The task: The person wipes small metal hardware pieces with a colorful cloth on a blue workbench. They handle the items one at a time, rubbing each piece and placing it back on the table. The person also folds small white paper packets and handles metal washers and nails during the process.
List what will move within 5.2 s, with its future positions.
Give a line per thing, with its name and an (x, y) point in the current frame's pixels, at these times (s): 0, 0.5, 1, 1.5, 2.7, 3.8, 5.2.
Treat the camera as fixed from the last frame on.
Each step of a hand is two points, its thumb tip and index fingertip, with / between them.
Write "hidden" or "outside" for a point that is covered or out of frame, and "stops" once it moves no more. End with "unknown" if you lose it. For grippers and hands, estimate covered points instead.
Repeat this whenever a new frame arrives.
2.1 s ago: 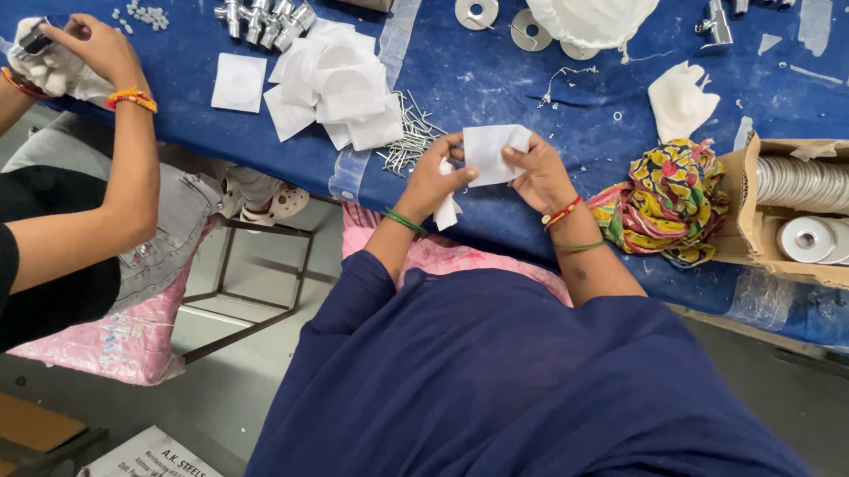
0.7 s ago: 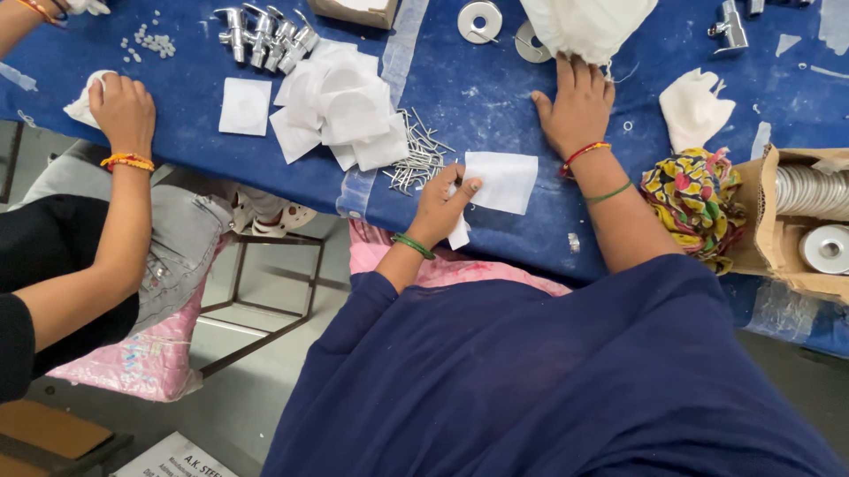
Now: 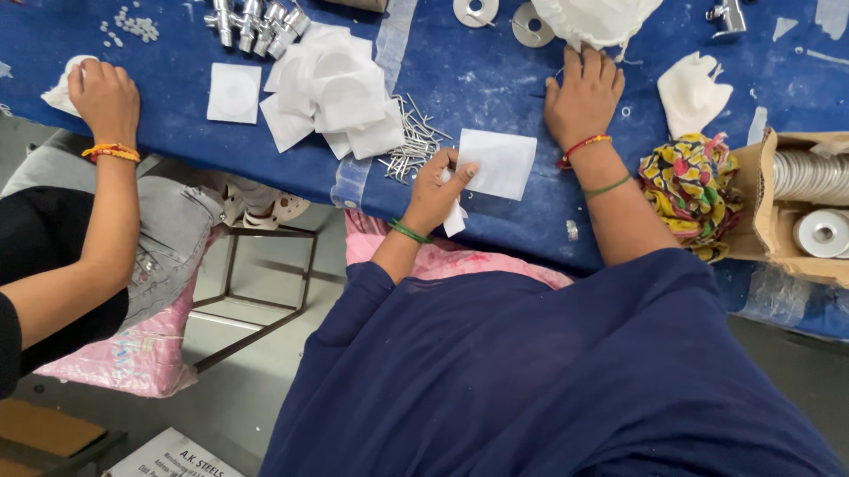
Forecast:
white paper pouch: (497, 163) (494, 163) (491, 166) (472, 148) (466, 149) (478, 147) (471, 182)
round steel washer: (578, 45) (578, 45) (566, 47) (536, 125) (534, 126) (506, 147) hidden
left hand: (474, 168)/(468, 169) (472, 167)/(464, 171) (469, 170)/(463, 174) (451, 158)/(449, 161) (438, 158)/(444, 170) (459, 165)/(455, 158) (459, 177)/(457, 175)
right hand: (550, 82)/(568, 47) (549, 94)/(554, 70) (566, 62)/(568, 60) (535, 147)/(538, 141) (559, 110)/(565, 110) (519, 131)/(521, 129) (497, 182)/(483, 170)

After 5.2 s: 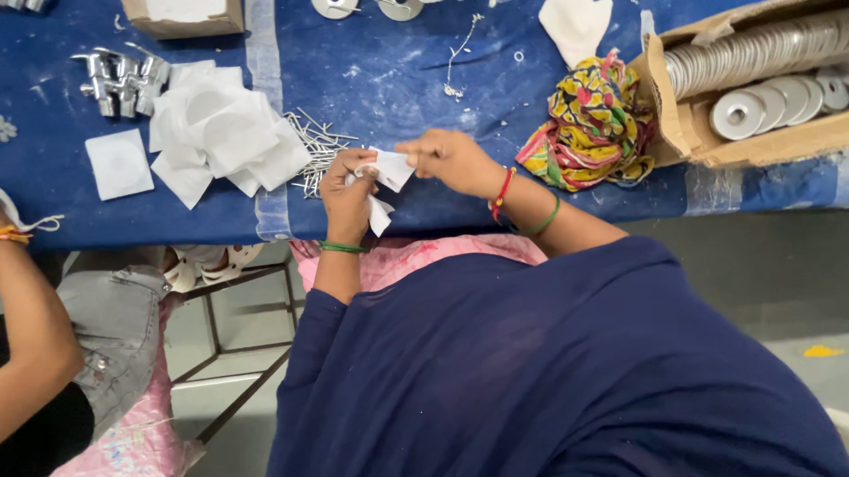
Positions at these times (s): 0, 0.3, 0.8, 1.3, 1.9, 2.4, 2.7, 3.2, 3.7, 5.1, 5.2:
white paper pouch: (389, 168) (385, 161) (404, 156) (395, 151) (391, 149) (402, 164) (402, 162) (300, 136) (307, 131) stops
white paper pouch: hidden hidden hidden hidden hidden hidden hidden hidden (386, 203) (384, 163) (389, 164)
left hand: (376, 166)/(374, 165) (388, 179)/(378, 180) (393, 170)/(396, 160) (397, 180)/(391, 181) (380, 173)/(382, 163) (387, 171)/(387, 168) (377, 166)/(371, 165) (398, 184)/(391, 170) (360, 165)/(362, 144) (370, 163)/(373, 157) (365, 164)/(367, 156)
right hand: (413, 160)/(397, 152) (403, 194)/(395, 179) (413, 160)/(421, 158) (421, 160)/(412, 151) (415, 175)/(396, 162) (424, 160)/(417, 153) (428, 148)/(418, 139) (320, 162)/(311, 160) (388, 211)/(378, 175) (412, 151)/(412, 157) (418, 146)/(418, 152)

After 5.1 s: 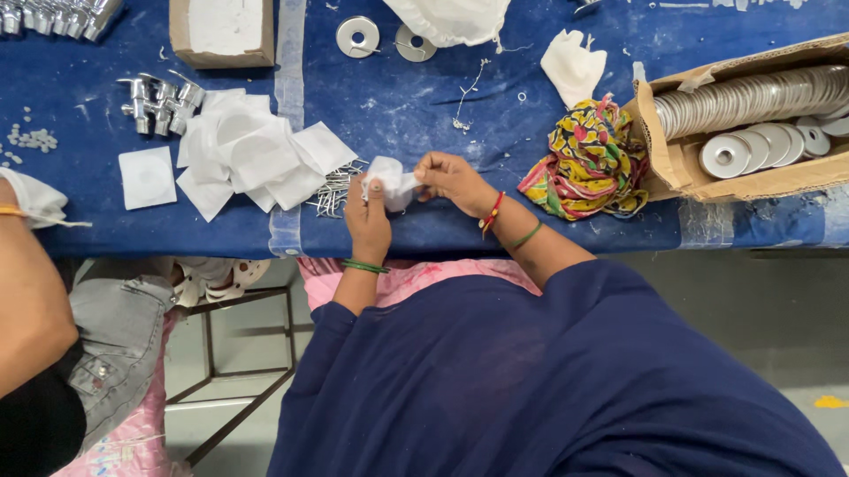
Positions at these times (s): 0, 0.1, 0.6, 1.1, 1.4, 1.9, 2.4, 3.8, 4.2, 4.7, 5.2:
white paper pouch: (393, 182) (397, 183) (410, 136) (404, 163) (392, 185) (394, 176) (404, 175) (392, 165) (391, 153) (376, 158) (392, 172)
white paper pouch: hidden hidden (386, 195) (394, 211) (399, 213) (395, 213) (401, 218) (390, 205) (389, 194) (383, 195) (394, 212)
round steel washer: (415, 41) (415, 41) (415, 41) (415, 41) (415, 41) (415, 41) (415, 41) hidden (412, 60) (430, 142) (399, 174)
left hand: (379, 181)/(382, 176) (374, 181)/(376, 174) (374, 201)/(387, 198) (398, 188)/(377, 170) (399, 185)/(383, 179) (385, 186)/(383, 180) (401, 188)/(396, 187) (375, 172)/(373, 161) (376, 160)/(375, 163) (353, 165)/(366, 166) (379, 177)/(380, 165)
right hand: (420, 172)/(419, 177) (425, 167)/(425, 173) (442, 149)/(440, 154) (422, 196)/(411, 184) (422, 202)/(418, 195) (414, 197)/(405, 189) (422, 178)/(418, 176) (428, 45)/(437, 46) (428, 75)/(430, 73) (451, 156)/(456, 155) (438, 181)/(428, 180)

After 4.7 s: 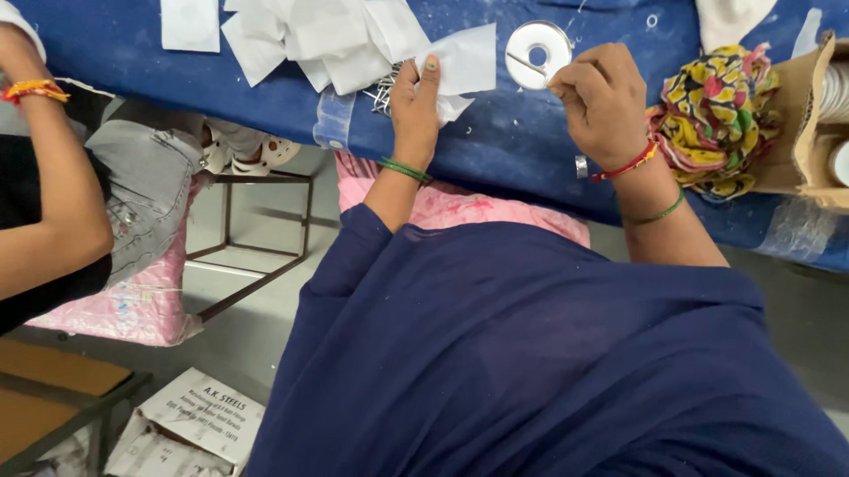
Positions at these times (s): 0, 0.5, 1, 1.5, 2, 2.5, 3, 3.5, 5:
white paper pouch: (459, 61) (474, 82) (481, 106) (469, 92) (468, 120) (476, 103) (481, 97) (476, 100) hidden
white paper pouch: (452, 109) (459, 132) (449, 137) (452, 131) (445, 138) (449, 146) (458, 144) (463, 147) (443, 91)
round steel washer: (537, 56) (488, 85) hidden hidden hidden hidden hidden hidden hidden
left hand: (431, 60)/(443, 67) (456, 84)/(461, 71) (455, 90)/(462, 70) (456, 99)/(460, 83) (458, 109)/(452, 109) (461, 124)/(460, 112) (466, 124)/(460, 119) (463, 122)/(462, 112) (443, 88)/(430, 65)
right hand: (553, 83)/(561, 82) (525, 108)/(516, 103) (513, 99)/(511, 89) (498, 93)/(490, 87) (487, 135)/(476, 114) (499, 120)/(494, 124) (501, 119)/(506, 116) (500, 123)/(487, 116) (471, 86)/(472, 87)

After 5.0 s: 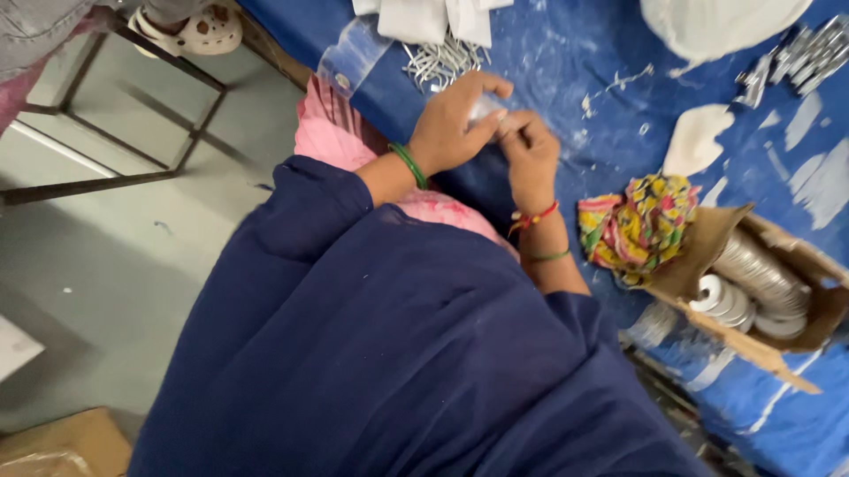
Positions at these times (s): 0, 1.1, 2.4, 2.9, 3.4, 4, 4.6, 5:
white paper pouch: (488, 113) (525, 117) (525, 122) (522, 119) (522, 118) (501, 150) (516, 156) (537, 149)
round steel washer: hidden hidden hidden (585, 80) (550, 123) hidden hidden hidden
left hand: (497, 112)/(500, 86) (512, 120)/(499, 117) (511, 117)/(504, 113) (508, 112)/(501, 114) (511, 116)/(506, 102) (514, 131)/(514, 101) (517, 154)/(522, 146) (517, 159)/(532, 156)
right hand: (508, 121)/(506, 122) (574, 141)/(567, 126) (615, 6)/(616, 8) (622, 80)/(622, 83) (594, 128)/(592, 127) (534, 160)/(537, 128) (537, 153)/(528, 146) (542, 186)/(538, 152)

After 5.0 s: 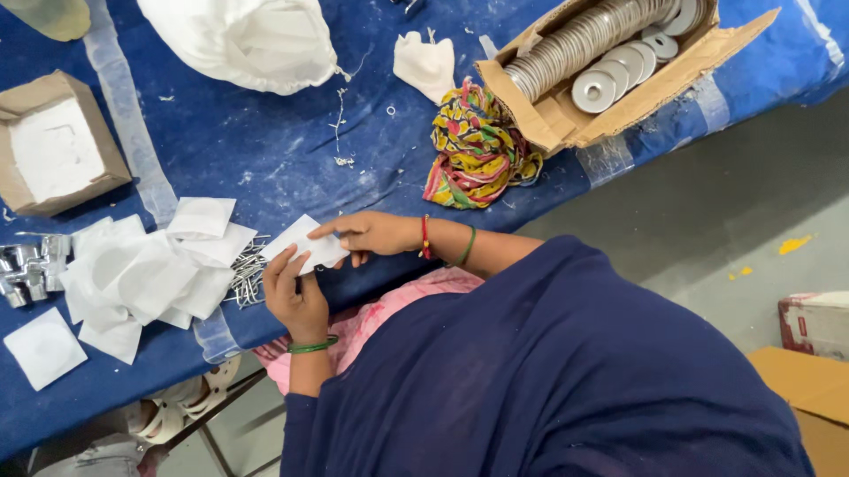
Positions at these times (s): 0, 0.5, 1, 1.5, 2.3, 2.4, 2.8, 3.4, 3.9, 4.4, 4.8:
white paper pouch: (305, 245) (303, 255) (310, 246) (317, 237) (316, 229) (309, 236) (289, 252) (135, 335) hidden hidden hidden
pile of white paper pouches: (139, 281) (139, 281) (139, 281) (139, 281) (139, 281) (139, 281) (139, 281) (139, 281) (139, 281) (169, 276) (161, 289)
left hand: (307, 266)/(305, 257) (314, 270)/(300, 278) (314, 271)/(308, 270) (323, 263)/(313, 255) (314, 259)/(309, 253) (302, 263)/(299, 259) (279, 275)/(274, 272) (158, 336)/(131, 356) (232, 312)/(198, 323) (216, 310)/(170, 310) (227, 284)/(148, 291)
right hand: (342, 245)/(312, 239) (335, 274)/(322, 267) (331, 254)/(337, 243) (336, 249)/(318, 245) (331, 234)/(332, 230) (330, 221)/(327, 217) (320, 201)/(313, 188) (305, 203)/(297, 188) (283, 223)/(270, 226) (212, 236)/(189, 240) (186, 247)/(185, 241)

